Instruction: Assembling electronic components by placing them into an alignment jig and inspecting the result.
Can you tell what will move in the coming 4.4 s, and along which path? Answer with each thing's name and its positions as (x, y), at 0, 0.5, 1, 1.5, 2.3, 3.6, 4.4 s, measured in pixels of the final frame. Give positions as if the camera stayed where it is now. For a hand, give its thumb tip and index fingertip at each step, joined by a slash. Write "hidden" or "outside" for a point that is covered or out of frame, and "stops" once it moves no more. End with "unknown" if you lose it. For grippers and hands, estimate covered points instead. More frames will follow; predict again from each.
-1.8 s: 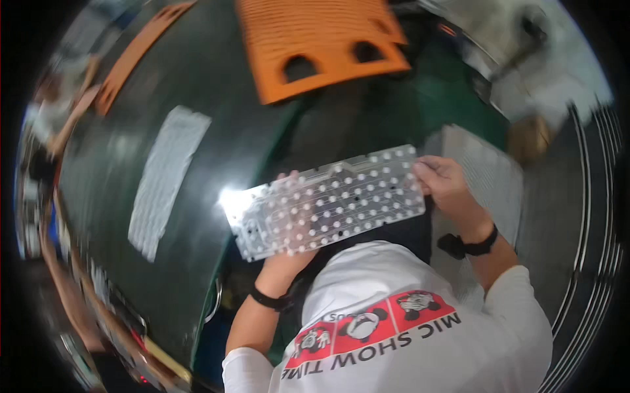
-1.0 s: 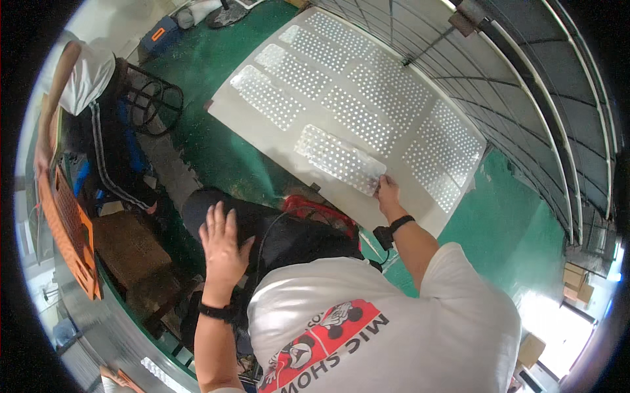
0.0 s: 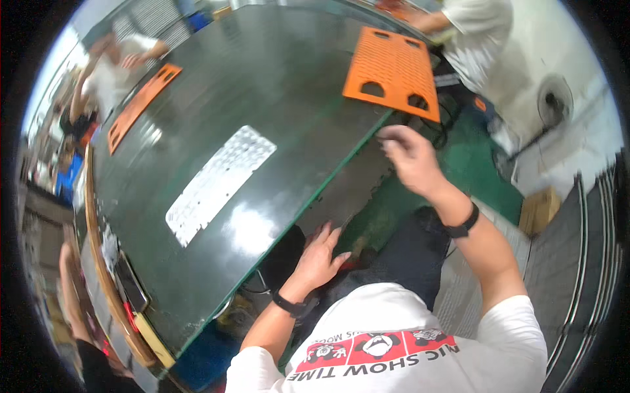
clear keyboard membrane sheet with white domes: (219, 183) (231, 184) (261, 184) (259, 183) (290, 178) (429, 361) (422, 364)
left hand: (347, 254)/(338, 228) (322, 259)/(309, 240) (333, 257)/(328, 235) (333, 259)/(326, 240) (341, 251)/(334, 230) (436, 324)/(459, 323) (418, 291)/(430, 290)
right hand: (386, 145)/(380, 133) (294, 133)/(271, 130) (381, 181)/(367, 171) (341, 167)/(318, 154) (357, 153)/(351, 163) (419, 390)/(418, 386) (443, 387)/(441, 387)

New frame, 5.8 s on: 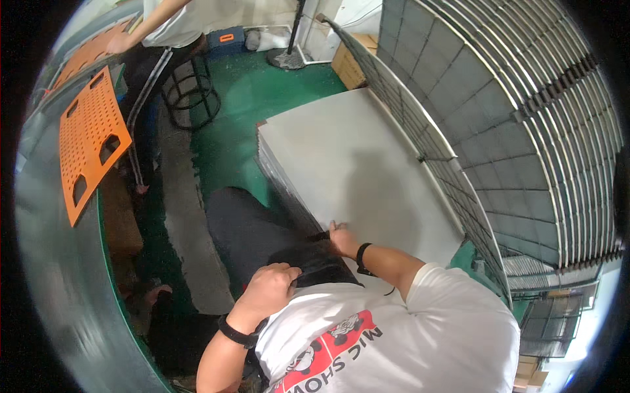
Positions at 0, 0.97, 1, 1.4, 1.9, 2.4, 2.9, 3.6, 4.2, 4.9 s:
wire drying rack shelf with grey liner: (359, 177) (300, 153) stops
orange perforated alignment jig: hidden hidden hidden (103, 379) (113, 388) (123, 367) (126, 375) (130, 387) (131, 365) (131, 365)
clear keyboard membrane sheet with white domes: hidden hidden hidden (87, 375) hidden (106, 375) (108, 381) (112, 391) (110, 372) (109, 368)
clear keyboard membrane sheet with white domes: hidden hidden hidden (115, 388) outside (132, 372) outside outside (141, 377) (140, 380)
left hand: (291, 286)/(297, 273) (216, 315)/(201, 305) (212, 318)/(196, 308) outside (170, 386)/(142, 389) (192, 387)/outside (143, 317)/(114, 334) outside (154, 386)/outside (129, 368)/(114, 376)
right hand: (334, 235)/(331, 220) (139, 234)/(134, 214) (117, 242)/(110, 220) (114, 314)/(90, 290) (124, 303)/(109, 291) (150, 372)/(117, 362) (146, 335)/(108, 322) (123, 333)/(94, 313) (113, 342)/(88, 324) (107, 331)/(82, 307)

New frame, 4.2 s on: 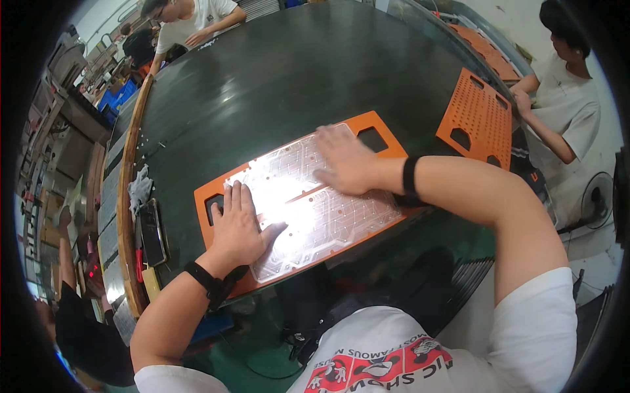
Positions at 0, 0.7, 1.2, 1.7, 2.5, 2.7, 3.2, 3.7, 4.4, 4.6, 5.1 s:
orange perforated alignment jig: (307, 199) (304, 199) (303, 200) (299, 201) (330, 253) (333, 251) (310, 188) (312, 190) (288, 127) (343, 89) (482, 178)
clear keyboard membrane sheet with white domes: (290, 169) (291, 170) (294, 169) (289, 172) (315, 222) (315, 220) hidden hidden (323, 214) stops
clear keyboard membrane sheet with white domes: (325, 229) (320, 232) (319, 233) (319, 229) (346, 280) (347, 280) hidden hidden hidden (295, 162) (295, 162)
left hand: (282, 222)/(240, 186) (290, 189)/(260, 159) (293, 192)/(264, 159) (260, 200)/(229, 172) (228, 313)/(226, 280) (223, 296)/(220, 278) (210, 216)/(206, 237) (203, 208)/(208, 233) (149, 159)/(164, 171) (284, 197)/(269, 181) (454, 247)/(465, 239)
right hand: (317, 171)/(319, 134) (328, 165)/(335, 128) unknown

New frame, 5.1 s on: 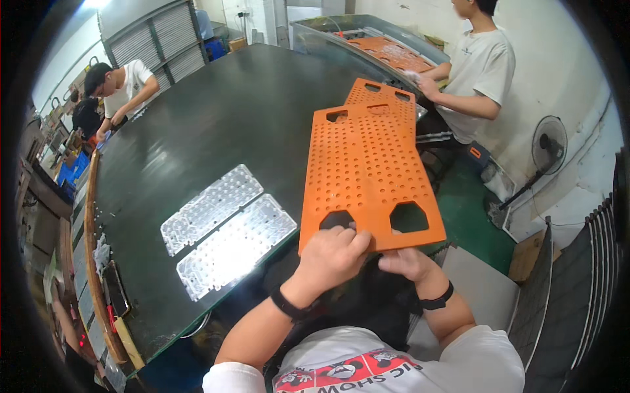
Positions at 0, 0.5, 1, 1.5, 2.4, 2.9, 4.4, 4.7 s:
orange perforated alignment jig: (366, 175) (373, 147) (365, 148) stops
clear keyboard membrane sheet with white domes: (237, 246) (237, 246) (237, 246) (237, 246) (220, 270) (314, 269) (491, 306) (494, 313)
left hand: (360, 248)/(364, 237) (328, 302)/(326, 282) (283, 319)/(278, 307) (284, 317)/(279, 303) (285, 294)/(282, 280) (308, 295)/(305, 277) (312, 277)/(325, 253) (308, 283)/(306, 263)
right hand: (379, 251)/(365, 231) (398, 192)/(387, 201) (297, 213)/(294, 202) (284, 234)/(276, 221) (263, 218)/(267, 230) (391, 246)/(385, 255) (469, 341)/(468, 343) (464, 304)/(462, 304)

